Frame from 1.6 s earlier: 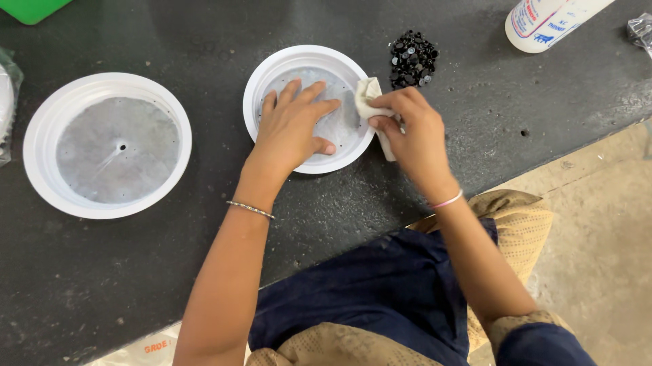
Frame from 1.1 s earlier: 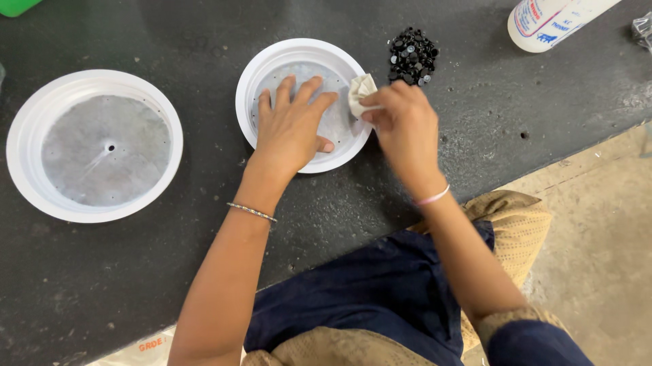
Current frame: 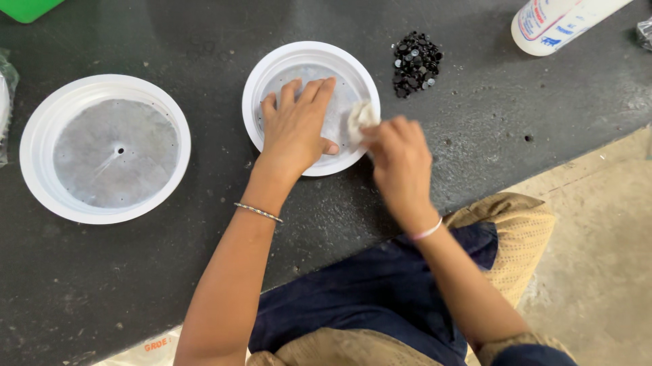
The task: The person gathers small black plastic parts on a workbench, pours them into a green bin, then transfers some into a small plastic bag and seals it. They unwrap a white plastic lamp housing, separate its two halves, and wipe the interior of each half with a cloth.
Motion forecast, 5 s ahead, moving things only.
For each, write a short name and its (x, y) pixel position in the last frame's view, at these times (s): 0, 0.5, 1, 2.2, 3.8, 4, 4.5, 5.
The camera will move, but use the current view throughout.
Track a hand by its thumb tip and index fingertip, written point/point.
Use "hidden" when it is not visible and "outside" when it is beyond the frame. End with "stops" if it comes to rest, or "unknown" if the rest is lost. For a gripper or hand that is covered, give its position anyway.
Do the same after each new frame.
round white plastic lamp housing: (311, 109) (324, 116) (319, 110) (337, 101) outside outside outside outside
small white cloth: (360, 124) (435, 147) (508, 24) (508, 36) (490, 35) stops
left hand: (332, 153)/(329, 81) (317, 101)/(301, 57) (237, 74)/(242, 86) (273, 86)/(265, 82) outside outside outside outside
right hand: (371, 144)/(367, 133) (442, 139)/(442, 130) (540, 5)/(538, 3) (535, 16)/(531, 22) (509, 12)/(510, 12) (509, 12)/(510, 12) (504, 13)/(506, 13) (509, 11)/(509, 11)

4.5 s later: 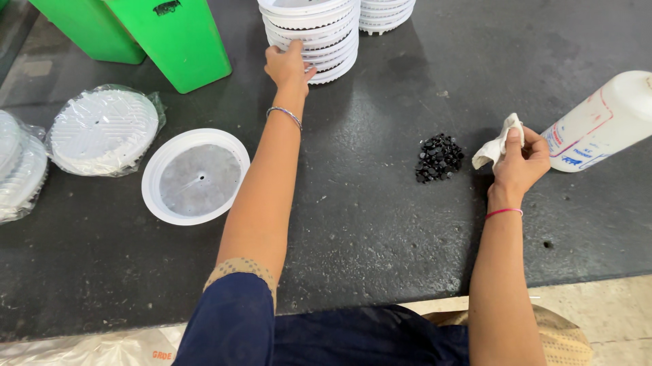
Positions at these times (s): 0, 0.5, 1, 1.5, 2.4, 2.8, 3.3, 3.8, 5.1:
round white plastic lamp housing: (197, 176) (197, 176) (197, 176) (300, 170) (330, 194) (334, 193) (334, 192) (336, 196) (337, 199)
small white cloth: (498, 143) (498, 144) (509, 143) (528, 144) (371, 184) (316, 141) (356, 156) (336, 140) (256, 200)
left hand: (299, 35)/(281, 39) (295, 28)/(280, 24) (175, 123)/(172, 117) (262, 163)/(257, 141) (365, 207)/(352, 179) (365, 203)/(355, 180) (364, 202)/(352, 179) (364, 206)/(355, 184) (364, 214)/(353, 191)
right hand: (513, 129)/(518, 129) (517, 128)/(519, 128) (534, 118)/(522, 113) (552, 131)/(545, 132) (380, 199)/(374, 189) (336, 145)/(326, 143) (374, 164)/(361, 158) (351, 146)/(341, 138) (275, 207)/(265, 207)

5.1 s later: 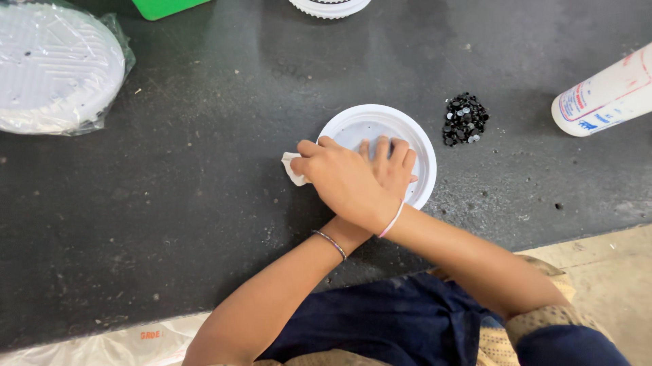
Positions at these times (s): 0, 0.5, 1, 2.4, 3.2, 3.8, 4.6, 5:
round white plastic lamp housing: (375, 165) (373, 164) (375, 165) (382, 154) (379, 148) (355, 166) (363, 175) (362, 175)
small white cloth: (295, 168) (404, 115) (305, 146) (421, 214) (426, 120) (406, 174) (377, 124) (392, 139)
left hand: (411, 181)/(401, 156) (412, 177)/(404, 148) (407, 176)/(412, 151) (387, 128)/(360, 150) (386, 150)/(385, 128) (384, 177)/(381, 158) (394, 182)/(386, 167) (397, 186)/(388, 170)
right hand: (318, 175)/(306, 175) (405, 115)/(411, 109) (321, 153)/(308, 148) (464, 227)/(431, 215) (440, 134)/(432, 125) (419, 191)/(410, 179) (403, 126)/(384, 123) (413, 143)/(401, 141)

